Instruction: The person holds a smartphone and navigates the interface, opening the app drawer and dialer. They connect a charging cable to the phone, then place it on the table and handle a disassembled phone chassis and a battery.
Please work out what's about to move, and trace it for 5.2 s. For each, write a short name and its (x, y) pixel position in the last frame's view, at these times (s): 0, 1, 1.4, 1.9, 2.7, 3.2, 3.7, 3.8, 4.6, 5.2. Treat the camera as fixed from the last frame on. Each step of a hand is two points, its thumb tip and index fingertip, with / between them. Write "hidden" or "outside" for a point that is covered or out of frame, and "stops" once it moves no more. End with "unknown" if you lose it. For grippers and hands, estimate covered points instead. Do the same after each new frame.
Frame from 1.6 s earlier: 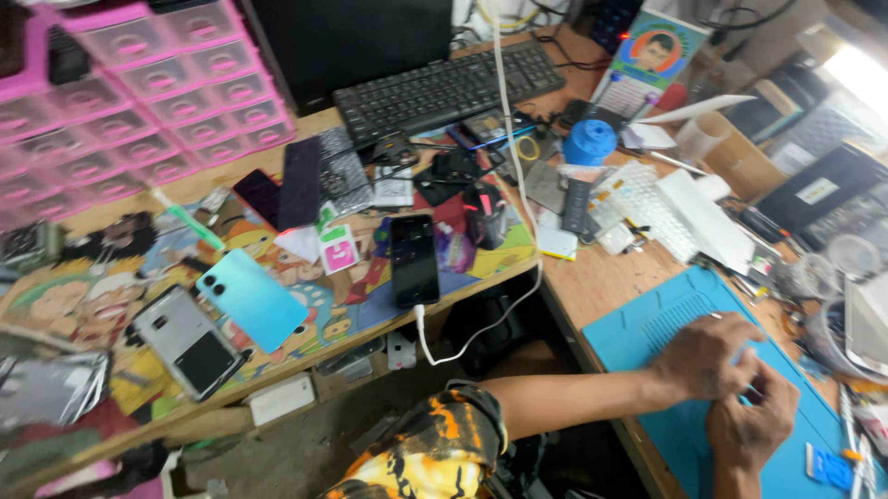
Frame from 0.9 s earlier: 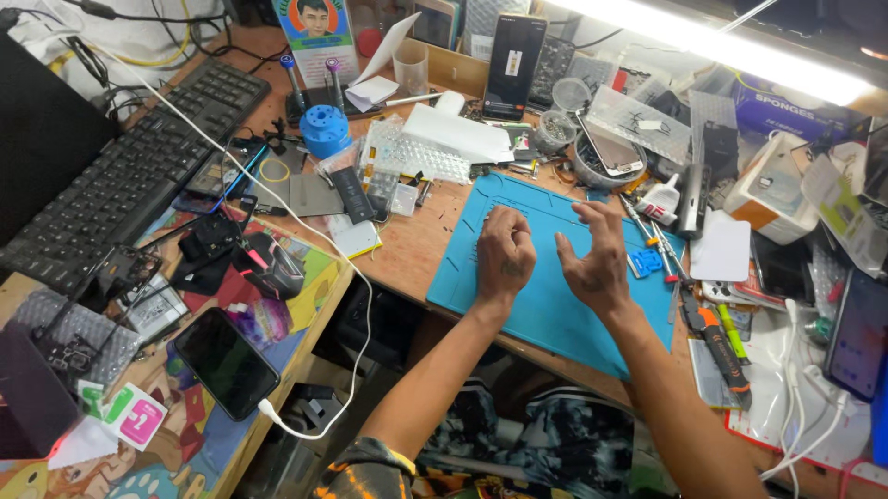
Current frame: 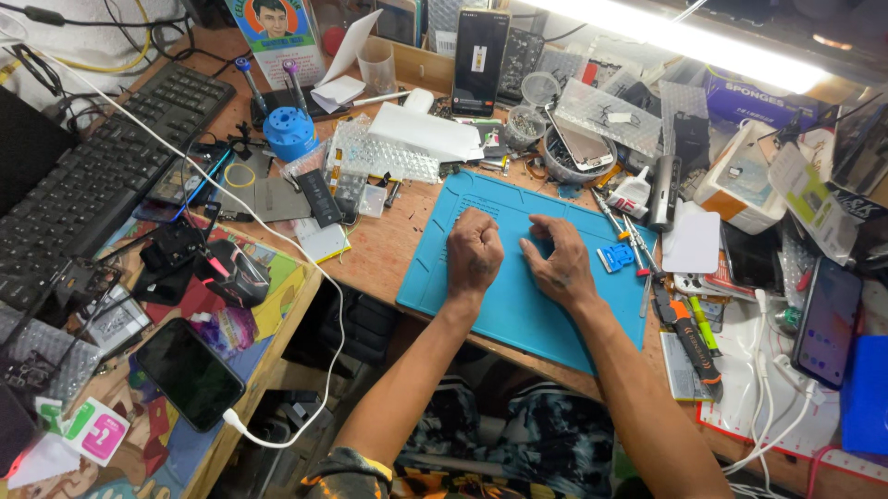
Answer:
round clear plastic lid: (540, 89) (540, 89) (540, 89) (540, 89) (540, 89) (540, 89) (548, 84) (547, 86) (539, 100) (533, 121)
left hand: (485, 228)/(493, 233) (486, 229)/(493, 229) (486, 229)/(494, 230) (487, 229)/(496, 230) (491, 230)/(489, 208) (485, 242)/(487, 229) stops
right hand: (524, 242)/(535, 217) (523, 240)/(533, 219) (523, 239)/(533, 218) (526, 238)/(536, 218) (520, 245)/(529, 241) (538, 150)/(548, 137) (535, 99)/(561, 64) (532, 103)/(560, 68) (536, 90)/(536, 81) (530, 144)/(528, 136)

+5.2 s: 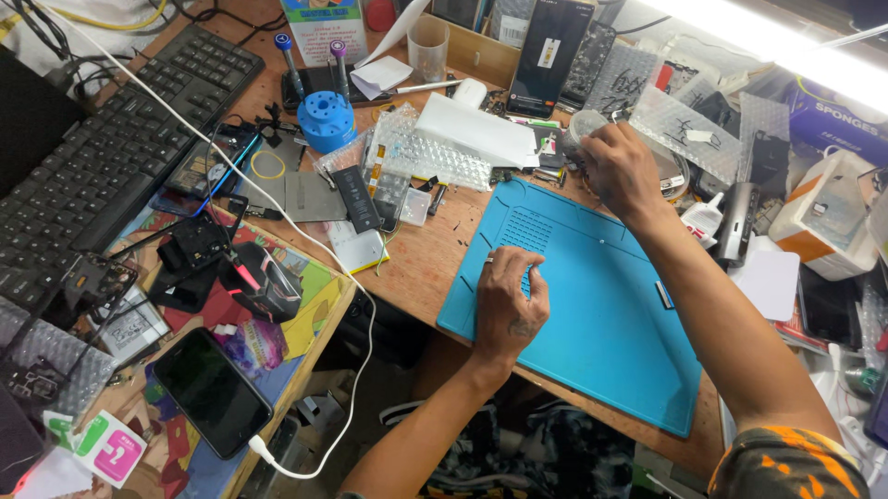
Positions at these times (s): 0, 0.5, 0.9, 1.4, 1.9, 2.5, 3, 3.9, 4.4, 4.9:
bubble wrap pouch with handwriting: (437, 157) (437, 157) (425, 157) (446, 98) (630, 210) (777, 296) (737, 326) stops
white foam sleeve: (477, 133) (462, 130) (440, 132) (442, 88) (652, 201) (799, 298) (789, 332) stops
silver-backed phone screen with orange flex cable: hidden hidden hidden (385, 163) (385, 163) (399, 148) (392, 126) (589, 316) (602, 327) (605, 328)
left hand: (533, 272)/(536, 259) (532, 268)/(533, 256) (529, 268)/(534, 255) (526, 266)/(530, 253) (455, 195)/(448, 178) (422, 173)/(368, 136) (417, 142)/(377, 114) (551, 268)/(507, 244) (382, 211)/(345, 189) (378, 211)/(344, 193)
right hand: (584, 155)/(583, 147) (510, 176)/(499, 136) (476, 161)/(466, 137) (490, 130)/(487, 108) (661, 243)/(682, 205) (727, 333)/(760, 309) (720, 342)/(773, 331) (588, 347)/(618, 307) (585, 357)/(628, 322) (588, 357)/(628, 323)

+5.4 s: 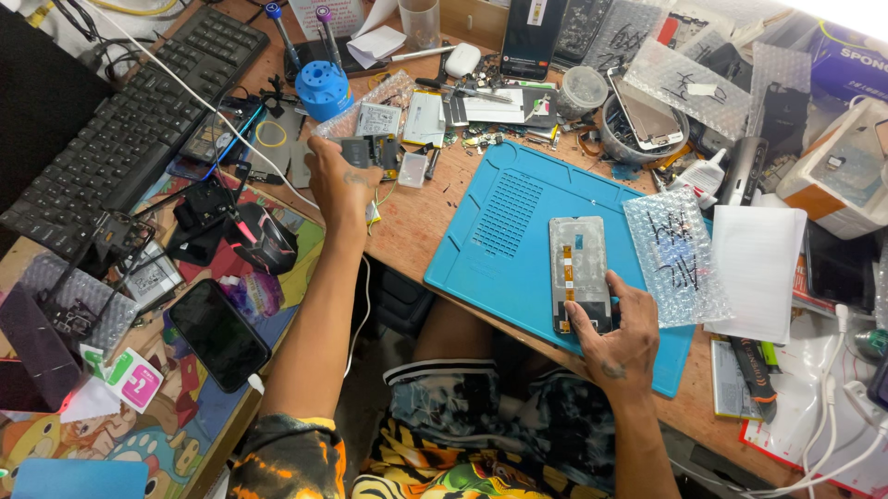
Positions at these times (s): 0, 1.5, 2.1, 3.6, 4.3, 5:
black phone battery: (355, 152) (389, 89) stops
dark grey phone screen panel: (302, 161) (302, 161) (302, 161) (381, 160) stops
left hand: (374, 174)/(332, 150) (361, 113)/(347, 107) (359, 142)/(351, 145) (343, 138)/(349, 146) (356, 152)/(349, 145) (347, 139)/(351, 139)

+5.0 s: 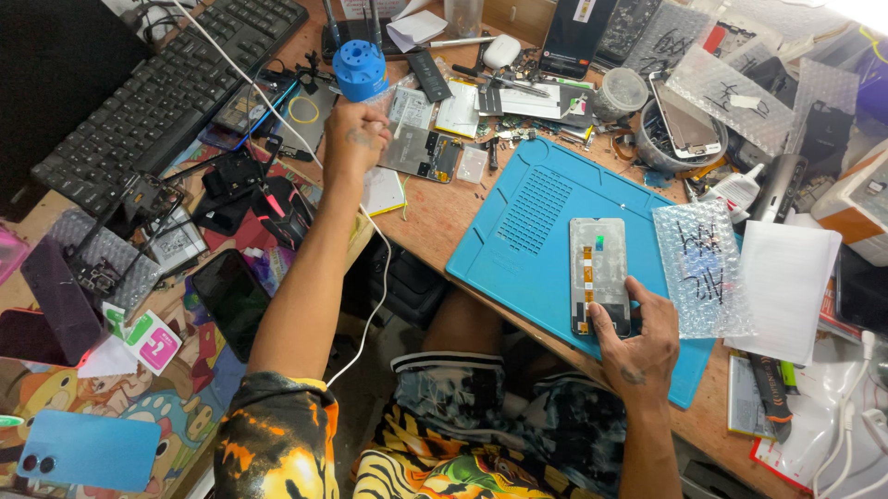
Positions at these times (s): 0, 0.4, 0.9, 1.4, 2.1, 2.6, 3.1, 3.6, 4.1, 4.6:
silver-backed phone screen with orange flex cable: (599, 276) (601, 276) (602, 276) (604, 278) (605, 280) (605, 282) (605, 283) (605, 287) (623, 282) (623, 282)
thin clear plastic strip: (391, 111) (399, 121) (399, 121) (415, 154) (441, 205) (437, 225) (403, 175) (495, 228) (614, 315) (739, 407)
left hand: (382, 123)/(386, 124) (331, 115)/(328, 121) (390, 145)/(354, 128) (403, 132)/(393, 129) (421, 198)/(429, 192) (429, 196)/(441, 188) (409, 172)/(402, 158) (485, 200)/(489, 190) (633, 296)/(628, 286) (439, 150)/(428, 134)
right hand: (591, 308)/(630, 279) (592, 307)/(630, 278) (594, 308)/(632, 280) (595, 309)/(633, 280) (594, 311)/(631, 281) (596, 312)/(633, 283) (595, 313)/(631, 284) (601, 309)/(640, 284) (615, 328)/(624, 311) (734, 306)/(742, 295)

